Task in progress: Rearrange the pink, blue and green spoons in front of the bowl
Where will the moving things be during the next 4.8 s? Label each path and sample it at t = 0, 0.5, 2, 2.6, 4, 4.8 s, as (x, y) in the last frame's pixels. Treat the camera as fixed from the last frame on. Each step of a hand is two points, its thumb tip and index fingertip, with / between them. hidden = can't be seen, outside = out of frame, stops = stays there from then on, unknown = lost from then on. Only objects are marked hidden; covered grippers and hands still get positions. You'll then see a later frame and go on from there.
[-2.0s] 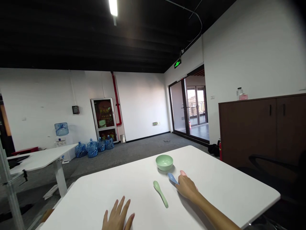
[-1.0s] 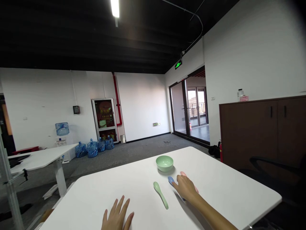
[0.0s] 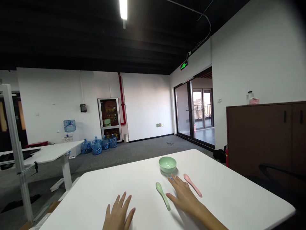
pink spoon: (193, 185) (193, 185) (188, 179) (189, 179) hidden (172, 167)
right hand: (168, 195)/(168, 180) (168, 195)/(168, 180) (186, 176)/(189, 182) (194, 181)/(194, 187) unknown

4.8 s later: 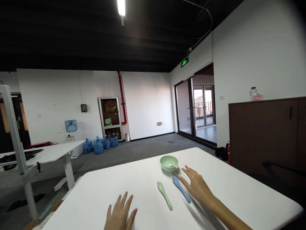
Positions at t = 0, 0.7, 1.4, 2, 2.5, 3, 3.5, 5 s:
pink spoon: (173, 167) (173, 167) (170, 165) (170, 165) (168, 180) (168, 188) (168, 189) hidden
green spoon: (165, 195) (165, 195) (165, 195) (165, 195) (165, 195) (165, 195) (165, 195) (168, 184)
right hand: (181, 177)/(181, 169) (182, 182)/(182, 175) (172, 163)/(174, 162) (170, 163)/(174, 162) (173, 183)/(175, 189) (172, 190)/(173, 197) (173, 192)/(172, 199) (172, 186)/(175, 194)

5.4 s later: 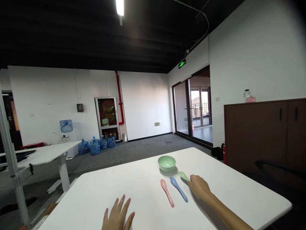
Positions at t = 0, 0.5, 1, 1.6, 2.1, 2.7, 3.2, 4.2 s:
right hand: (191, 181)/(192, 185) (193, 183)/(194, 187) (194, 184)/(195, 189) (191, 184)/(192, 185) (181, 194)/(180, 180) (179, 197)/(178, 186) (180, 197)/(179, 186) (178, 194)/(177, 184)

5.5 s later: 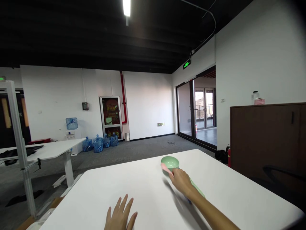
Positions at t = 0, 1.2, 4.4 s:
pink spoon: (168, 171) (171, 166) (175, 164)
right hand: (173, 173)/(174, 179) (173, 163)/(176, 164) (180, 167)/(181, 172)

